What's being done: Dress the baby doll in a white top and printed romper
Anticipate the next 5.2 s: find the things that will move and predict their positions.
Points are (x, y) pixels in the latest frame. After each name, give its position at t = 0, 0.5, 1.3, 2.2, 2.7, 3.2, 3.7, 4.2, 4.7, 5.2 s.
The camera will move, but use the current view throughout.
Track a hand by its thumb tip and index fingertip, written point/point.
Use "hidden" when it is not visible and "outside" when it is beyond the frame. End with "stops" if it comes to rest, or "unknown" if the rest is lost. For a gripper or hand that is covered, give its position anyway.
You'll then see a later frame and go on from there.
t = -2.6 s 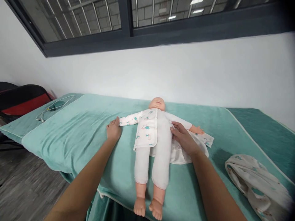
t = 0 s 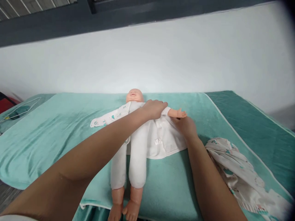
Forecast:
white printed baby top: (150, 132) (150, 129) (151, 130) (144, 119) (131, 122) (127, 123) (129, 124) (129, 123) (128, 125) (129, 126)
left hand: (158, 112)/(163, 110) (150, 115)/(153, 113) (166, 122)/(163, 113) (142, 101)/(146, 102) (132, 105)/(137, 104) (119, 108)/(124, 105) (116, 130)/(120, 127) (117, 149)/(119, 141) (110, 150)/(109, 151) (115, 128)/(116, 122)
right hand: (171, 114)/(175, 119) (192, 106)/(185, 115) (178, 119)/(175, 109) (142, 139)/(145, 127) (147, 131)/(148, 133) (145, 126)/(144, 131) (146, 147)/(149, 143) (152, 146)/(157, 152) (154, 150)/(158, 151) unknown

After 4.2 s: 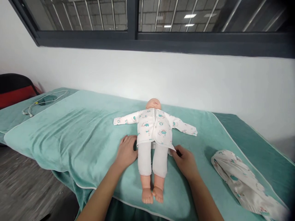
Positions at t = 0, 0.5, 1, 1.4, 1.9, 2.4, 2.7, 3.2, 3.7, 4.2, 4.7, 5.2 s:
baby doll: (153, 141) (153, 141) (153, 141) (155, 137) (155, 136) (156, 135) (156, 135) (160, 135) (163, 131) (161, 136) (166, 182) (166, 182)
white printed baby top: (154, 126) (170, 130) (170, 131) (167, 124) (161, 124) (161, 122) (163, 123) (170, 124) (171, 121) (165, 126) hidden hidden
white printed romper pants: (243, 181) (243, 181) (243, 181) (243, 181) (243, 181) (243, 181) (243, 181) (243, 181) (243, 181) (243, 181) (233, 173) (178, 186)
left hand: (138, 147)/(140, 140) (134, 146)/(133, 147) (142, 128)/(140, 124) (145, 126)/(143, 118) (140, 123)/(140, 120) (140, 123)/(140, 119) (143, 124)/(144, 121) (147, 125)/(150, 123) (147, 123)/(148, 120) (143, 131)/(141, 126) (145, 148)/(142, 142) unknown

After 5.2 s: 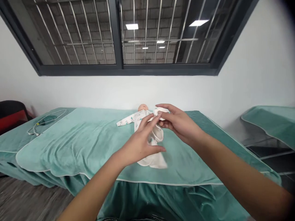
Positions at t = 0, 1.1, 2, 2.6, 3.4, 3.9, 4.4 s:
white printed romper pants: (154, 140) (155, 161) (162, 165) (164, 162) (151, 143) (146, 156) (151, 159)
left hand: (166, 149)/(163, 116) (158, 102)/(157, 99) (175, 147)/(174, 131) (164, 136)/(165, 124) (151, 121)/(153, 119) (150, 143)/(151, 142) unknown
right hand: (158, 112)/(155, 107) (177, 129)/(178, 130) (175, 115)/(164, 119) (175, 106)/(159, 119) (153, 129)/(146, 130) (152, 146)/(153, 146) (155, 151)/(156, 149)

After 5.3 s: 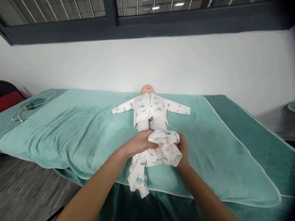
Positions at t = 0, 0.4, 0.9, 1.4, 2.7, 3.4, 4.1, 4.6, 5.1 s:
white printed romper pants: (154, 155) (153, 141) (144, 142) (144, 141) (148, 137) (146, 138) (146, 137) (148, 135) (149, 135)
left hand: (159, 147)/(162, 141) (154, 122)/(156, 120) (141, 126)/(141, 124) (142, 127)/(142, 122) (148, 133)/(145, 125) (141, 128)/(139, 125) (139, 126)/(137, 123) (138, 125)/(141, 122) (143, 130)/(146, 123)
right hand: (169, 139)/(170, 138) (169, 126)/(170, 126) (149, 130)/(147, 125) (143, 125)/(144, 126) (148, 121)/(149, 118) (144, 127)/(145, 122) (144, 127)/(143, 127) (148, 120)/(149, 121) (147, 118)/(147, 121)

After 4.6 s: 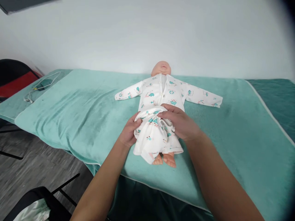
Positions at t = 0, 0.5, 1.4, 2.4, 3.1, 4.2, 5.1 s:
baby doll: (162, 106) (162, 106) (162, 106) (162, 106) (162, 106) (161, 110) (161, 112)
white printed romper pants: (156, 134) (157, 134) (149, 137) (154, 138) (162, 155) (156, 154) (151, 150)
left hand: (143, 119)/(148, 114) (149, 127)/(154, 116) unknown
right hand: (157, 114)/(159, 115) (156, 112)/(156, 115) (150, 130)/(147, 128) (152, 134)/(152, 132) (162, 137)/(156, 134) (159, 138)/(156, 137) (154, 145)/(157, 141)

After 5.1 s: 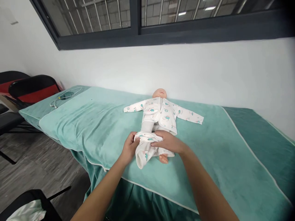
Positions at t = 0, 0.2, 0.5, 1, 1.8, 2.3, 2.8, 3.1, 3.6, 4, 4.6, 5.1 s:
white printed romper pants: (149, 147) (148, 146) (145, 143) (146, 146) (148, 143) (147, 143) (148, 140) (148, 138) (148, 138) (148, 139) (148, 139) (151, 141)
left hand: (141, 136)/(140, 137) (140, 133)/(138, 134) (142, 132)/(138, 133) (140, 133)/(139, 133) (142, 150)/(142, 155) (143, 146)/(141, 149) (141, 136)/(142, 137) (143, 136)/(142, 132) (141, 152)/(142, 148) (142, 149)/(139, 149) (138, 142)/(139, 142) (140, 127)/(142, 128)
right hand: (151, 143)/(154, 142) (150, 143)/(153, 141) (149, 144)/(153, 142) (153, 140)/(152, 140) (155, 135)/(153, 132) (151, 142)/(148, 136) (153, 134)/(151, 135) (152, 128)/(153, 133) (152, 127)/(154, 133) (152, 129)/(153, 132) (150, 130)/(153, 134) (153, 132)/(154, 130)

